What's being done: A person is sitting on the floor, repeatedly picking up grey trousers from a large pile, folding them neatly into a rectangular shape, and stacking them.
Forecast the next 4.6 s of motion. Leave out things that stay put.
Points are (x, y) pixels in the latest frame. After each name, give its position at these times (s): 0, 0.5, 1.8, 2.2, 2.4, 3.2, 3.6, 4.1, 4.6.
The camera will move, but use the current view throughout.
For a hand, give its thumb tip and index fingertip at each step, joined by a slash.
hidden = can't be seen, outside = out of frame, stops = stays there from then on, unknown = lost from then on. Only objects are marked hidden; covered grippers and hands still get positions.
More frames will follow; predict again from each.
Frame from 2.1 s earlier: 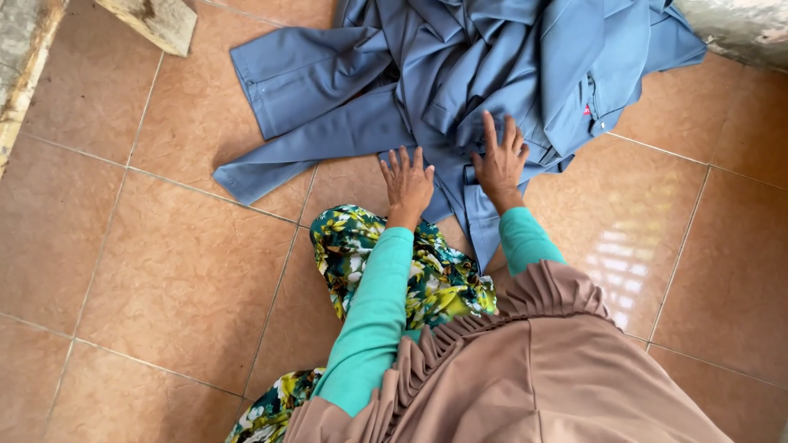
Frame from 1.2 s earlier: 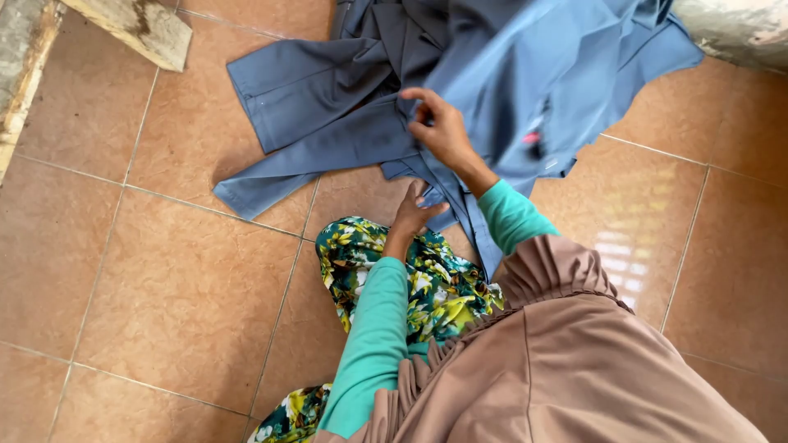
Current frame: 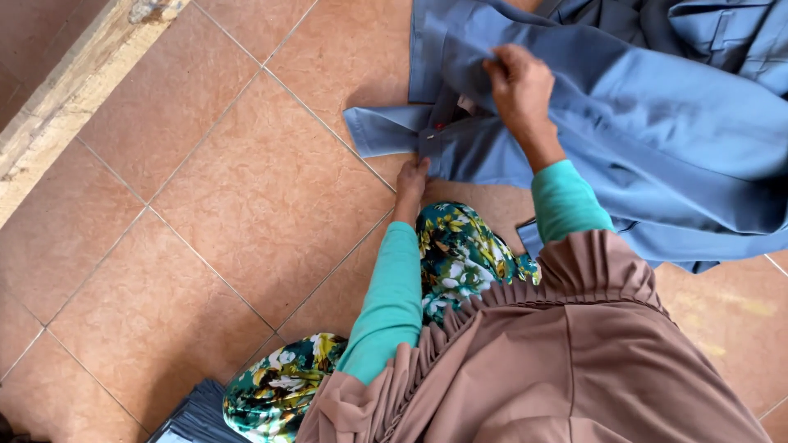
grey-blue trousers: (603, 123) (576, 143) (336, 202) (333, 205) (337, 205) (271, 258) (257, 272) (234, 295) (254, 276)
left hand: (428, 160)/(420, 165) (409, 151)/(390, 170) (221, 316)/(222, 324) (283, 303)/(292, 308) (313, 281)/(324, 284) (269, 333)/(236, 332) (275, 298)/(299, 304) (220, 342)/(238, 330) (296, 300)/(271, 295)
right hand: (484, 71)/(488, 66) (458, 187)/(461, 164) (323, 257)/(303, 249) (344, 269)/(334, 265) (342, 268)/(339, 270) (357, 264)/(334, 263) (350, 272)/(333, 269) (403, 252)/(378, 243) (401, 205)/(414, 190)

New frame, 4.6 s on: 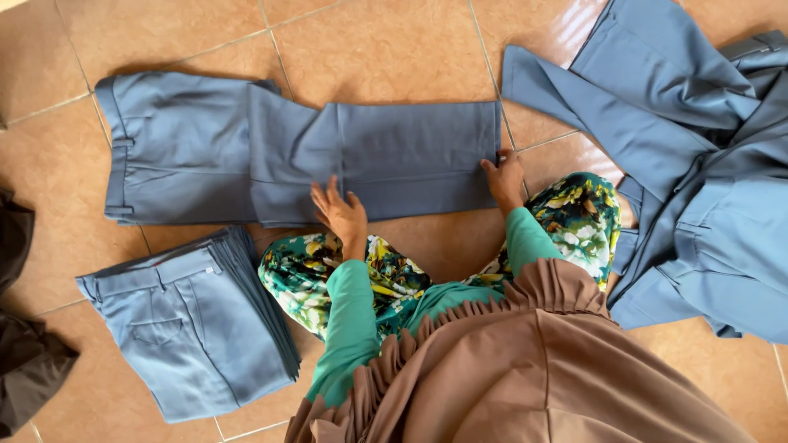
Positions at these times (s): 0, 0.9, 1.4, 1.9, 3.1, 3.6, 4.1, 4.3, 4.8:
grey-blue trousers: (308, 154) (321, 156) (364, 144) (351, 144) (347, 150) (349, 148) (351, 152) (353, 154) (403, 139)
left hand: (346, 194)/(328, 177) (357, 199)/(345, 175) (427, 189)/(423, 165) (454, 190)/(459, 188) (359, 194)/(342, 173) (391, 165)/(378, 144) (402, 158)/(393, 135) (393, 174)/(376, 153) (431, 171)/(415, 154)
right hand: (482, 159)/(499, 152) (483, 158)/(508, 152) (566, 98)/(573, 67) (444, 109)/(470, 67) (490, 148)/(505, 126) (446, 151)/(450, 127) (457, 134)/(459, 112) (490, 144)/(508, 117) (513, 118)/(526, 76)

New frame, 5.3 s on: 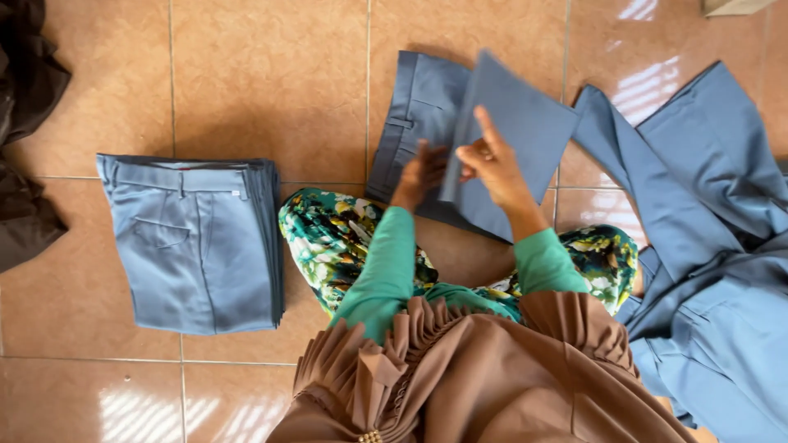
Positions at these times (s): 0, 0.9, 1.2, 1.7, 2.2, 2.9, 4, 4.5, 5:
grey-blue trousers: (480, 145) (460, 149) (460, 147) (463, 146) (465, 149) (459, 155) (462, 146) (409, 175) (150, 262)
left hand: (426, 144)/(444, 149) (395, 185)/(387, 151) (445, 182)/(444, 156) (448, 142)/(445, 117) (404, 163)/(382, 140) (430, 165)/(388, 150) (453, 204)/(433, 208) (370, 213)/(366, 194) (181, 328)/(173, 319)
right hand: (463, 149)/(483, 116) (499, 190)/(504, 165) (455, 177)/(462, 155) (468, 138)/(480, 113) (489, 164)/(506, 136) (486, 229)/(487, 193) (495, 190)/(490, 186) (487, 117)/(486, 104) (220, 163)/(220, 135)

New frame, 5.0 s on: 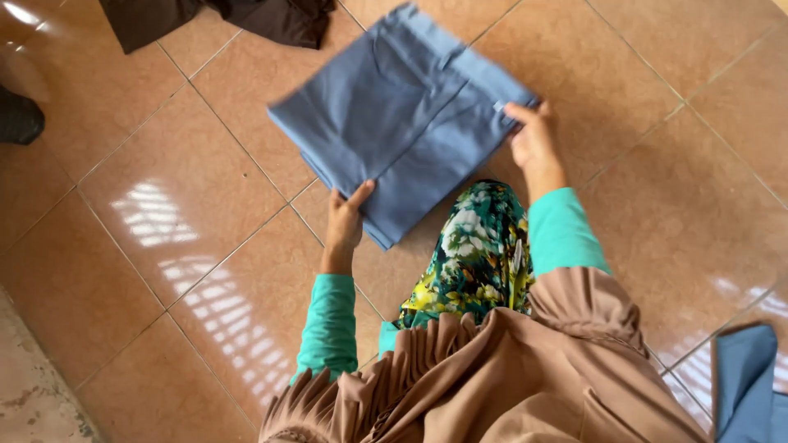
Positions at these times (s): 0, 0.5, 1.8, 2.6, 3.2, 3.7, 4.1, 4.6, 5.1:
grey-blue trousers: (400, 121) (398, 135) (421, 141) stops
left hand: (373, 181)/(360, 168) (366, 199)/(347, 189) (481, 152)/(477, 123) (603, 226)/(623, 200) (716, 386)/(745, 375) outside outside outside (727, 417)/(739, 415)
right hand: (507, 106)/(524, 88) (482, 134)/(506, 120) (493, 149)/(504, 118) (626, 244)/(660, 229) (723, 404)/(760, 416) outside outside outside unknown

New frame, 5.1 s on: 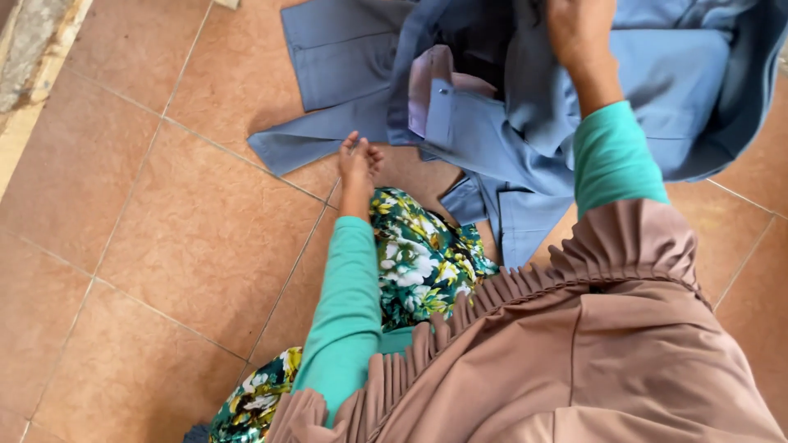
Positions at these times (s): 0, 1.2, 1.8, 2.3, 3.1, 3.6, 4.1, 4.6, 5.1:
grey-blue trousers: hidden (544, 110) (534, 117) (507, 116) (333, 172) (288, 230) (275, 245) (253, 280) (215, 319)
left hand: (363, 140)/(358, 127) (380, 160)/(370, 145) (363, 144)/(364, 144) (307, 158)/(285, 141) (218, 326)/(201, 327) (219, 338)/(264, 335) (282, 343)/(240, 352) (292, 300)/(286, 307) (187, 398)/(212, 384)

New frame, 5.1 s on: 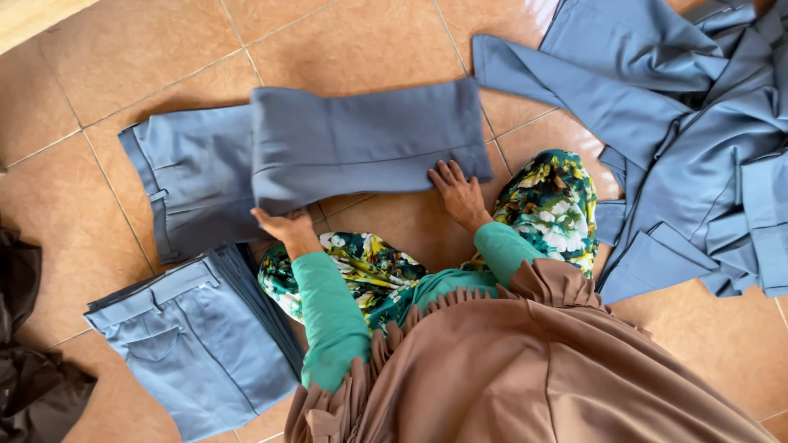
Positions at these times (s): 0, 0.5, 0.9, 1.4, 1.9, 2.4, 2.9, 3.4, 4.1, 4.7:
grey-blue trousers: (320, 150) (304, 162) (309, 164) (316, 162) (351, 152) (355, 148) (326, 152) (332, 156) (338, 161) (339, 159)
left hand: (253, 197)/(265, 204) (330, 183)/(307, 170) (363, 189)/(344, 167) (364, 186)/(345, 165) (402, 171)/(393, 155) (456, 145)/(454, 139) (355, 167)/(337, 166) (351, 184)/(329, 161) (392, 169)/(380, 145) (380, 160)/(364, 139)
right hand: (447, 189)/(430, 170) (468, 147)/(476, 136) (462, 146)/(475, 144) (461, 150)/(482, 143) (508, 94)/(512, 64) (474, 94)/(485, 55) (422, 144)/(420, 124) (468, 136)/(473, 111) (420, 146)/(420, 121) (464, 110)/(465, 84)

